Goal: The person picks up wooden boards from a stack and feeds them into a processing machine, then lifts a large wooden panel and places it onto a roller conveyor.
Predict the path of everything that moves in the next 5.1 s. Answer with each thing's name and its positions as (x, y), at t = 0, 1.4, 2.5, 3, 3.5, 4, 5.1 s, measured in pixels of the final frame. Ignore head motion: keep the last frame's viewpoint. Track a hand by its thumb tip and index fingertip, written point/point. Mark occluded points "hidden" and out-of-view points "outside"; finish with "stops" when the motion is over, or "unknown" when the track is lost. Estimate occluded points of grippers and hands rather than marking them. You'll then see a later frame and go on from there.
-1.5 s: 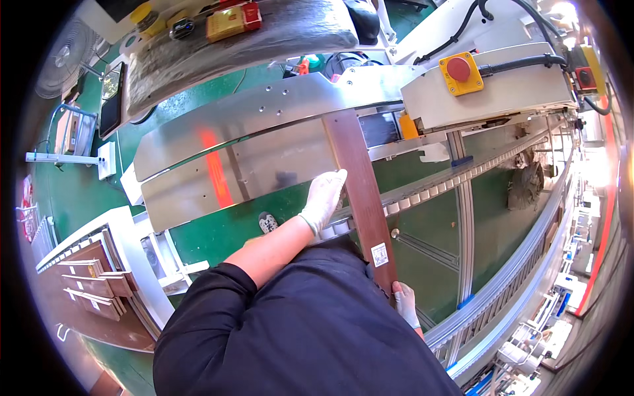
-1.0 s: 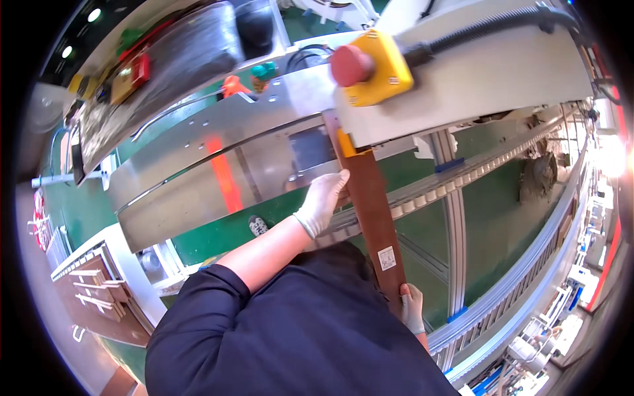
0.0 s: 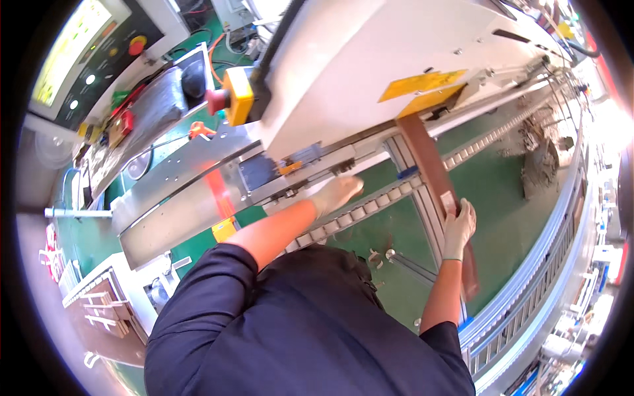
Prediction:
short brown board with white label: (107, 326) (107, 326) (114, 334) (111, 302) (150, 269) (230, 218) (336, 167)
left hand: (361, 186)/(358, 193) (129, 311)/(137, 310) (135, 332)/(138, 331) (151, 302)/(153, 284) (161, 247)/(167, 242) (189, 226)/(183, 204) (180, 233)/(174, 210)
right hand: (455, 205)/(464, 201) (212, 259)/(219, 256) (206, 257)/(215, 255) (152, 300)/(144, 277) (217, 291)/(213, 264) (271, 257)/(284, 240) (350, 208)/(367, 192)

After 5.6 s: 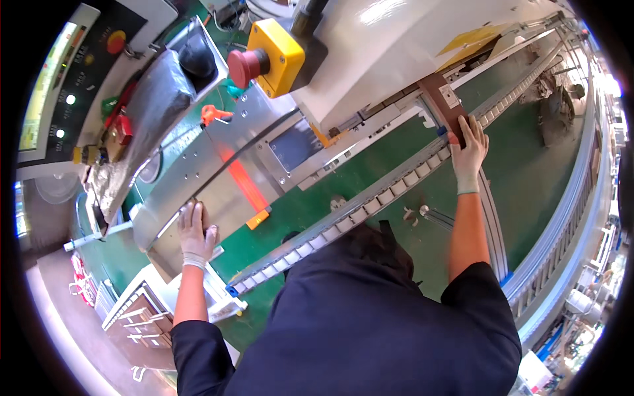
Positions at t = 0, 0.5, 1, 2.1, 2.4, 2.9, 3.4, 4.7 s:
short brown board with white label: (443, 100) (484, 97) hidden hidden hidden hidden hidden hidden
short brown board with white label: (156, 342) (156, 342) (156, 342) (165, 356) (149, 345) (149, 289) (256, 260) (372, 120)
left hand: (211, 228)/(198, 205) (213, 216)/(197, 205) (200, 273)/(188, 263) (187, 338)/(192, 336) (175, 315)/(179, 305) (234, 264)/(244, 250) (229, 207)/(220, 188) (225, 216)/(216, 196)
right hand: (452, 133)/(462, 116) (395, 149)/(398, 142) (258, 257)/(263, 247) (230, 271)/(235, 263) (210, 290)/(204, 278) (242, 279)/(223, 253) (319, 253)/(330, 229) (402, 158)/(405, 142)

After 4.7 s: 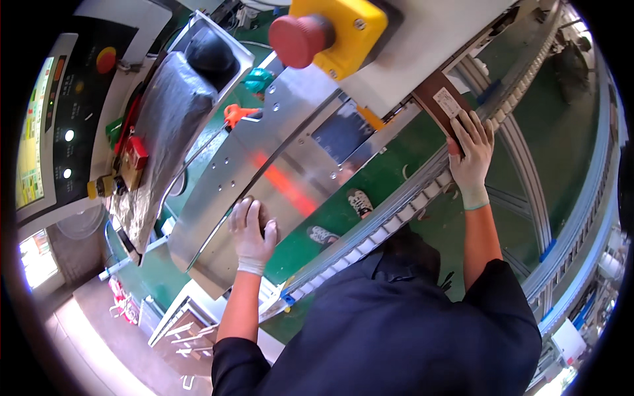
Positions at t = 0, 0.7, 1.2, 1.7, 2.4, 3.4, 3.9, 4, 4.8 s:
short brown board with white label: (443, 103) (586, 126) (586, 126) hidden hidden hidden hidden hidden hidden
short brown board with white label: (209, 353) (209, 353) (209, 353) (209, 353) hidden (232, 338) (239, 314) (244, 315) (290, 306)
left hand: (270, 224)/(256, 205) (265, 218)/(252, 201) (276, 261)/(262, 249) (229, 358)/(234, 358) (217, 350)/(221, 345) (246, 337)/(255, 327) (210, 302)/(217, 288) (216, 287)/(224, 273) (268, 242)/(249, 219)
right hand: (453, 137)/(454, 119) (472, 102)/(475, 92) (313, 253)/(322, 244) (288, 283)/(295, 276) (280, 288)/(291, 285) (236, 347)/(227, 339) (281, 320)/(272, 303) (293, 321)/(283, 303) (372, 233)/(385, 214)

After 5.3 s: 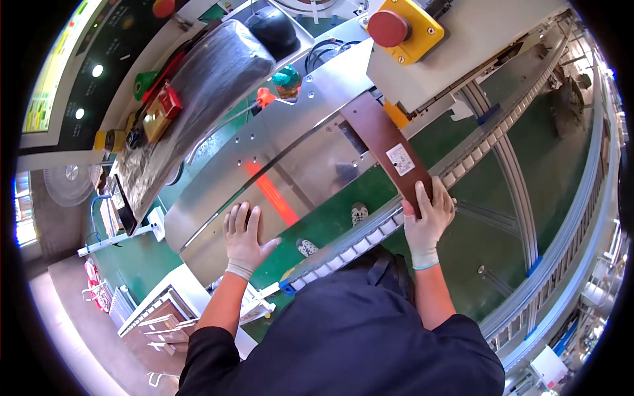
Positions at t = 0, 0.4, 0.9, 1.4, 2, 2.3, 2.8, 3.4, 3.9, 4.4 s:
short brown board with white label: (389, 150) (463, 101) (562, 109) (600, 151) (600, 151) hidden hidden hidden hidden hidden
left hand: (279, 241)/(257, 209) (275, 239)/(254, 210) (269, 239)/(251, 209) (269, 232)/(251, 204) (267, 261)/(248, 242) (213, 312)/(201, 309) (200, 342)/(207, 339) (208, 337)/(211, 333) (195, 345)/(204, 349) (180, 341)/(177, 342)
right hand: (406, 201)/(420, 183) (451, 162)/(463, 145) (484, 126)/(494, 112) (448, 128)/(450, 129) (309, 253)/(328, 251) (299, 252)/(314, 248) (304, 233)/(321, 227) (303, 235)/(320, 234) (305, 238)/(323, 236) (284, 252)/(299, 250)

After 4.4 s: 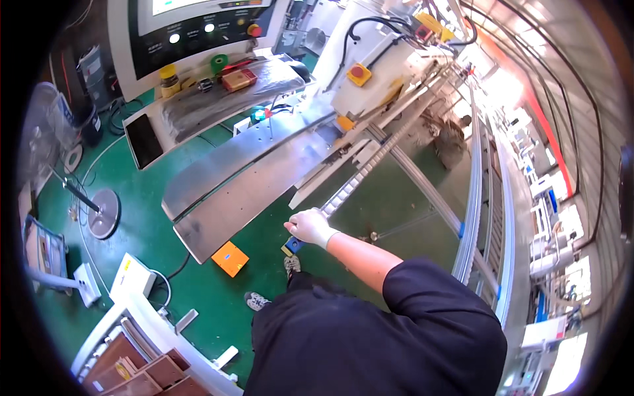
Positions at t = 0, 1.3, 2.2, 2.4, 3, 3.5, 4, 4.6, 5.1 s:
short brown board with white label: hidden (167, 284) (331, 163) (361, 138) (382, 112) (378, 103) (380, 115) (432, 98) (432, 98)
left hand: outside (220, 317)/(211, 301) (255, 186)/(264, 185) (232, 184)/(240, 182) (219, 185)/(224, 185) (219, 183)/(223, 185) (219, 183)/(221, 186) (219, 179)/(225, 178) (231, 170)/(241, 168)
right hand: (283, 223)/(292, 226) (222, 316)/(201, 279) (309, 248)/(315, 207) (331, 224)/(337, 189) (348, 185)/(351, 168) (364, 170)/(366, 156) (381, 152)/(383, 140) (383, 146)/(384, 141) (346, 184)/(341, 174)

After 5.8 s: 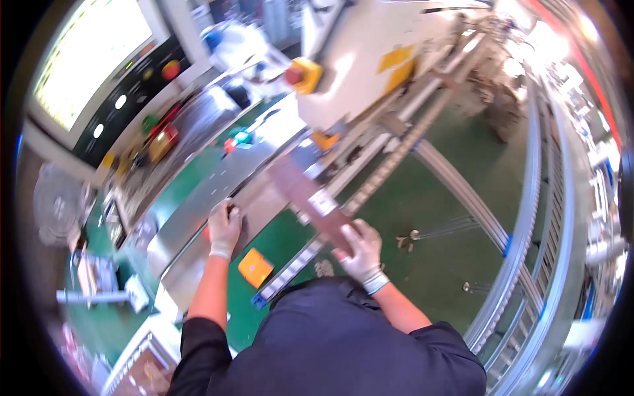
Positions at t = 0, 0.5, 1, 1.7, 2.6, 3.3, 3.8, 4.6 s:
short brown board with white label: (314, 201) (310, 177) (315, 162) (360, 133) (417, 104) hidden hidden hidden
left hand: (237, 211)/(234, 203) (236, 222)/(232, 212) (234, 224)/(231, 214) (236, 227)/(231, 213) (238, 219)/(233, 208) (180, 364)/(174, 363) outside/(174, 395) outside
right hand: (336, 253)/(345, 228) (334, 227)/(341, 204) (342, 208)/(343, 195) (382, 164)/(385, 154) (361, 176)/(364, 177) (275, 255)/(290, 253) (257, 274)/(270, 271) (264, 272)/(277, 271)

